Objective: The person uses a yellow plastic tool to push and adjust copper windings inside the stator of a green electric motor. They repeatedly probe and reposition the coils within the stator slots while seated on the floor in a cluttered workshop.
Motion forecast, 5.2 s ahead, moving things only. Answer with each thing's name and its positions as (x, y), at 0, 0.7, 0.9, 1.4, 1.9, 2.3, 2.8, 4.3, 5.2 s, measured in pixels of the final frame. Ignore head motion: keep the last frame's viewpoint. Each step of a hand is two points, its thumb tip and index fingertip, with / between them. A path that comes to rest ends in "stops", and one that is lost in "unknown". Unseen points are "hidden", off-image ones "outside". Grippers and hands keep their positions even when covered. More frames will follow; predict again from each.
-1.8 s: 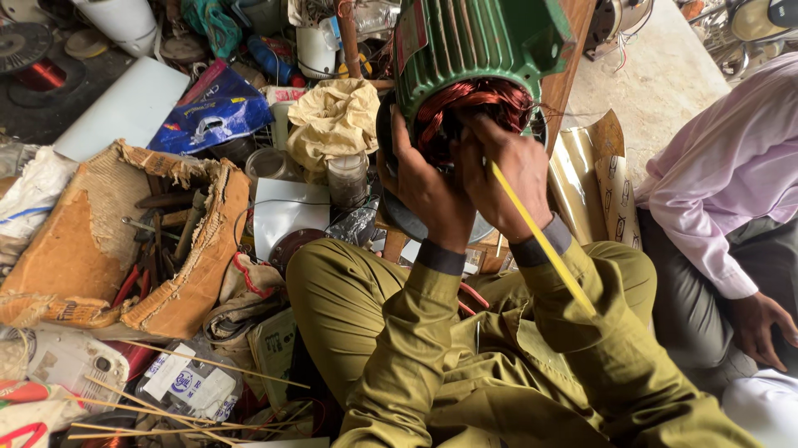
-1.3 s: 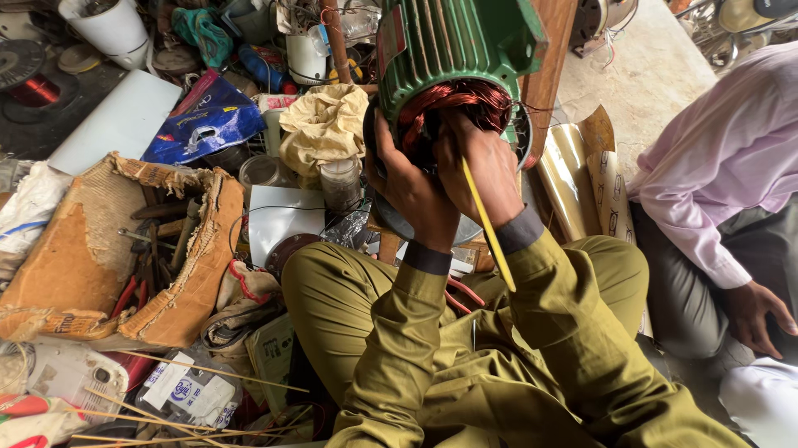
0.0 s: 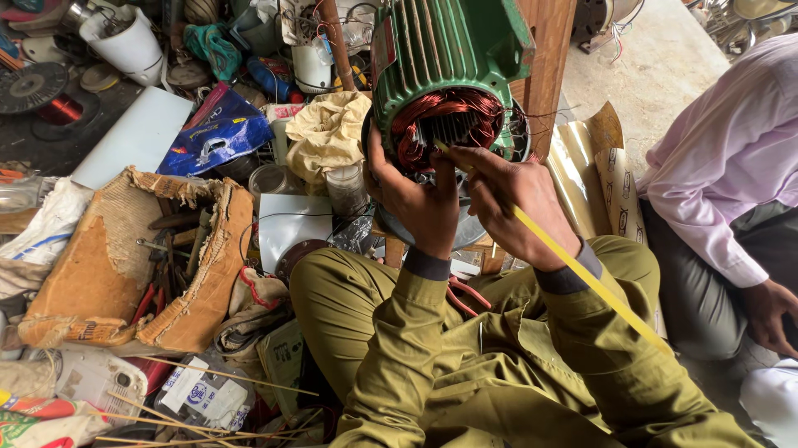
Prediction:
long yellow plastic strip tool: (549, 241) (531, 252) (531, 231) (547, 237) (525, 223) (506, 197) (497, 198) (486, 196) (554, 228)
left hand: (439, 152)/(372, 128) (459, 194)/(426, 143) (461, 174)/(427, 116) (476, 162)/(451, 107) (484, 174)/(478, 169) (469, 183)/(461, 180) (459, 216)/(432, 144) (449, 192)/(430, 148) (443, 198)/(431, 155)
right hand: (483, 179)/(453, 150) (470, 170)/(462, 136) (458, 151)/(448, 124) (463, 154)/(446, 128) (449, 151)/(438, 126) (434, 139)/(431, 126) (450, 145)/(438, 125) (440, 141)/(436, 131) (447, 160)/(433, 146)

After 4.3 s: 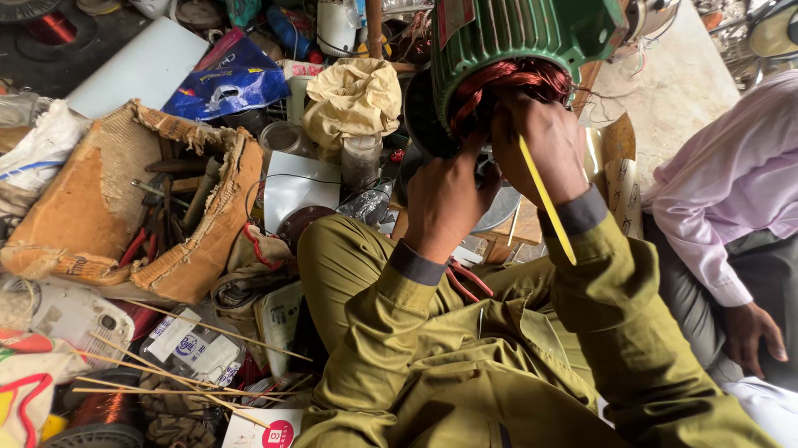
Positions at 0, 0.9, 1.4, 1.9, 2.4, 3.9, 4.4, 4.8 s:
long yellow plastic strip tool: (536, 180) (612, 221) (596, 194) (569, 222) (531, 223) (540, 209) (560, 209) (583, 206)
left hand: (496, 172)/(485, 122) (491, 177)/(488, 130) (482, 177)/(486, 138) (486, 174)/(486, 141) (483, 173)/(489, 129) (490, 183)/(487, 136) (490, 180)/(489, 131) (489, 182)/(478, 124)
right hand: (499, 117)/(494, 106) (509, 136)/(496, 119) (498, 107)/(493, 98) (498, 124)/(497, 109) (489, 126)/(491, 112) (503, 130)/(500, 111) (511, 125)/(503, 111) (520, 124)/(503, 117)

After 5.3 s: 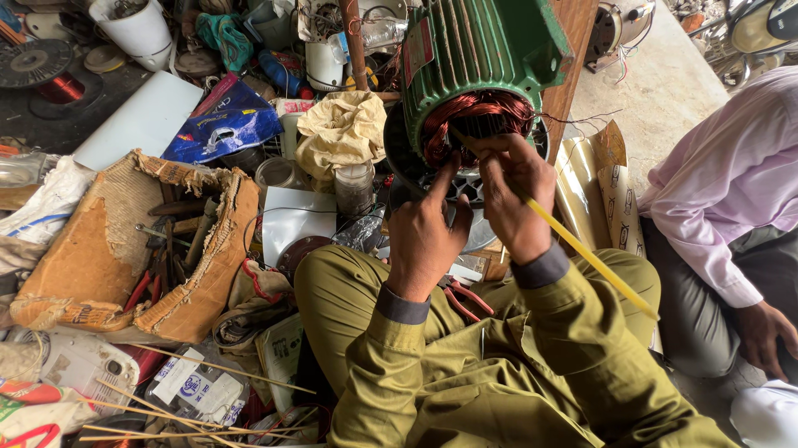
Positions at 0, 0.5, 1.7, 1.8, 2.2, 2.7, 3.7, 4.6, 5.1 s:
long yellow plastic strip tool: (557, 227) (576, 229) (600, 250) (565, 248) (536, 209) (571, 218) (519, 221) (519, 222) (561, 259)
left hand: (463, 198)/(453, 152) (465, 206)/(459, 153) (473, 179)/(462, 145) (470, 181)/(458, 148) (455, 187)/(458, 153) (425, 147)/(365, 109) (457, 131)/(397, 98) (478, 151)/(393, 102) (478, 163)/(411, 159)
right hand: (485, 153)/(475, 148) (509, 162)/(495, 155) (539, 171)/(527, 157) (511, 168)/(501, 147) (478, 149)/(465, 124) (494, 166)/(467, 144) (471, 145)/(457, 119) (473, 157)/(471, 140) (493, 185)/(478, 152)

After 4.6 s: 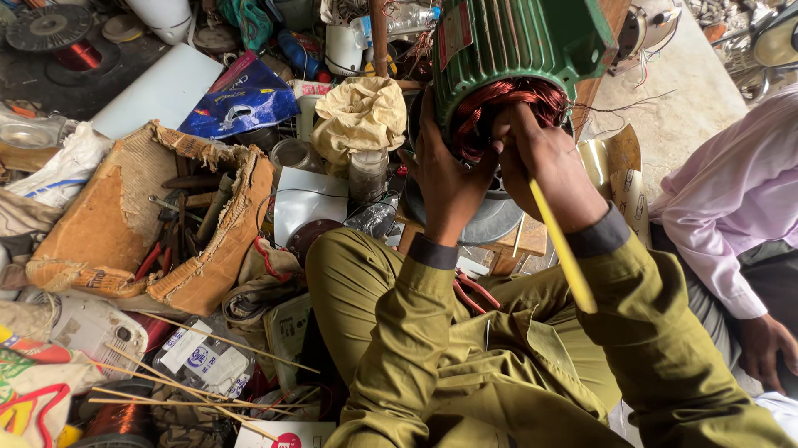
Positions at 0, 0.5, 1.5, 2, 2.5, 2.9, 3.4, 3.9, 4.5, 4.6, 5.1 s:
long yellow plastic strip tool: (546, 217) (590, 255) (555, 234) (581, 255) (554, 234) (538, 234) (542, 233) (552, 230) (547, 237) (529, 227) (558, 229)
left hand: (507, 145)/(426, 90) (508, 156)/(442, 148) (504, 155)/(482, 163) (508, 156)/(480, 156) (497, 165)/(482, 158) (492, 164)/(484, 156) (497, 161)/(485, 155) (494, 150)/(485, 161) (501, 146)/(412, 132) (497, 144)/(408, 130) (507, 145)/(413, 126)
right hand: (504, 150)/(504, 132) (524, 177)/(513, 143) (517, 159)/(501, 136) (531, 175)/(515, 147) (504, 135)/(498, 112) (502, 137)/(503, 114) (506, 140)/(521, 120) (512, 153)/(522, 132) (504, 142)/(509, 125) (496, 136)/(508, 113) (514, 143)/(529, 135)

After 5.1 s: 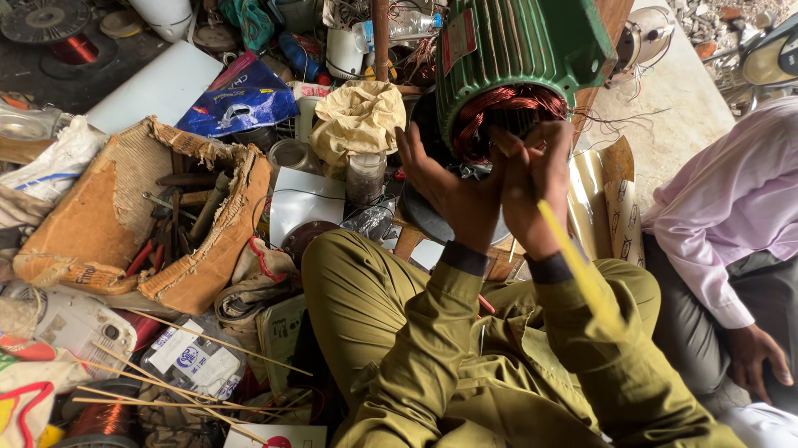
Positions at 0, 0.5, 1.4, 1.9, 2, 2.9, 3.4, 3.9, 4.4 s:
long yellow plastic strip tool: (556, 230) (572, 265) (522, 235) (520, 258) (553, 259) (529, 256) (570, 268) (634, 238) (593, 251)
left hand: (506, 147)/(413, 126) (497, 154)/(429, 113) (495, 151)/(430, 116) (502, 153)/(431, 115) (505, 155)/(433, 116) (505, 153)/(437, 117) (503, 157)/(438, 120) (497, 154)/(431, 118) (483, 149)/(421, 112)
right hand: (513, 144)/(529, 137) (526, 156)/(536, 146) (501, 157)/(506, 136) (502, 180)/(506, 151) (515, 173)/(520, 146) (505, 168)/(512, 151) (517, 179)/(525, 157) (537, 164)/(529, 155) (521, 168)/(540, 158)

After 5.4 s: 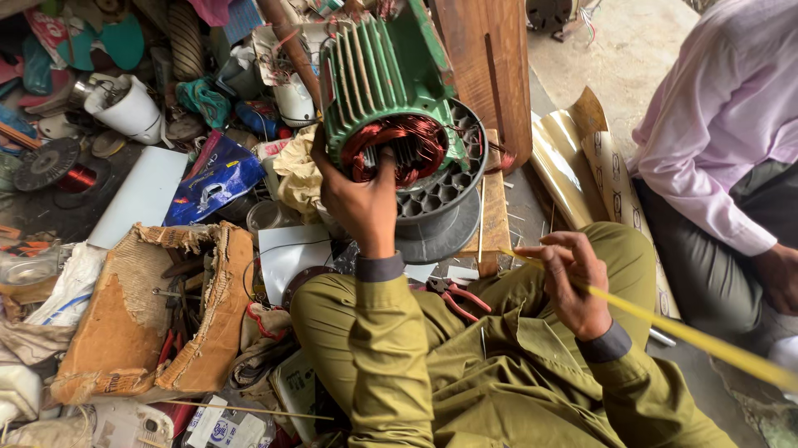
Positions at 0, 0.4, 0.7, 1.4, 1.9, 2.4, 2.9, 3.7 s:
long yellow plastic strip tool: (642, 314) (643, 256) (647, 203) (409, 239) (629, 294) (548, 235) (553, 226) (535, 249)
green motor stator with copper windings: (387, 103) (403, 115) (386, 129) (379, 125) (386, 124) stops
left hand: (387, 150)/(321, 127) (367, 158)/(350, 122) (338, 101)/(346, 89) (334, 92)/(344, 78) (271, 143)/(250, 137) (438, 192)/(398, 152) (426, 218)/(403, 169) (440, 223)/(401, 161)
right hand: (550, 250)/(546, 244) (597, 241)/(585, 253) (578, 197)/(563, 189) (438, 249)/(417, 218) (556, 260)/(516, 257) (464, 185)/(452, 170) (439, 168)/(424, 155) (444, 162)/(418, 148)

